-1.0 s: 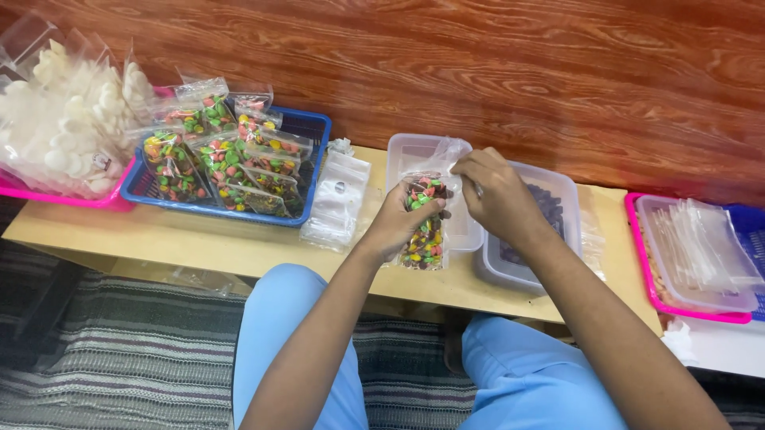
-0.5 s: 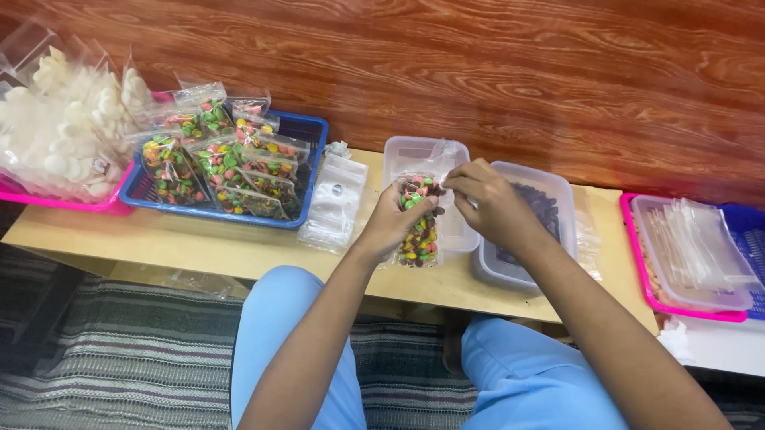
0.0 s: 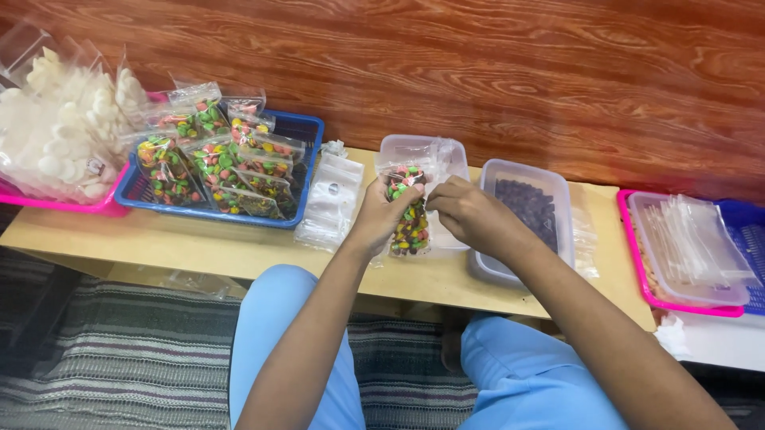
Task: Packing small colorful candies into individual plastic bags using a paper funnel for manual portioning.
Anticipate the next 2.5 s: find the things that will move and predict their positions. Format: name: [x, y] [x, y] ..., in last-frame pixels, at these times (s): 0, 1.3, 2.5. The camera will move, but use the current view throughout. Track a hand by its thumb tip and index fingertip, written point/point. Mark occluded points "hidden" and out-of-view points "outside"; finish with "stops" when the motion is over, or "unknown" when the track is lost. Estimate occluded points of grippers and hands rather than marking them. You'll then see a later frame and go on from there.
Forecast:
clear bag of colorful candies: [408, 213] [442, 213] [452, 211]
small white paper funnel: hidden [478, 210] [510, 179]
left hand: [430, 185]/[420, 177] [443, 185]/[439, 175] [452, 198]/[456, 168]
right hand: [440, 207]/[433, 214] [468, 191]/[463, 192] [495, 172]/[498, 160]

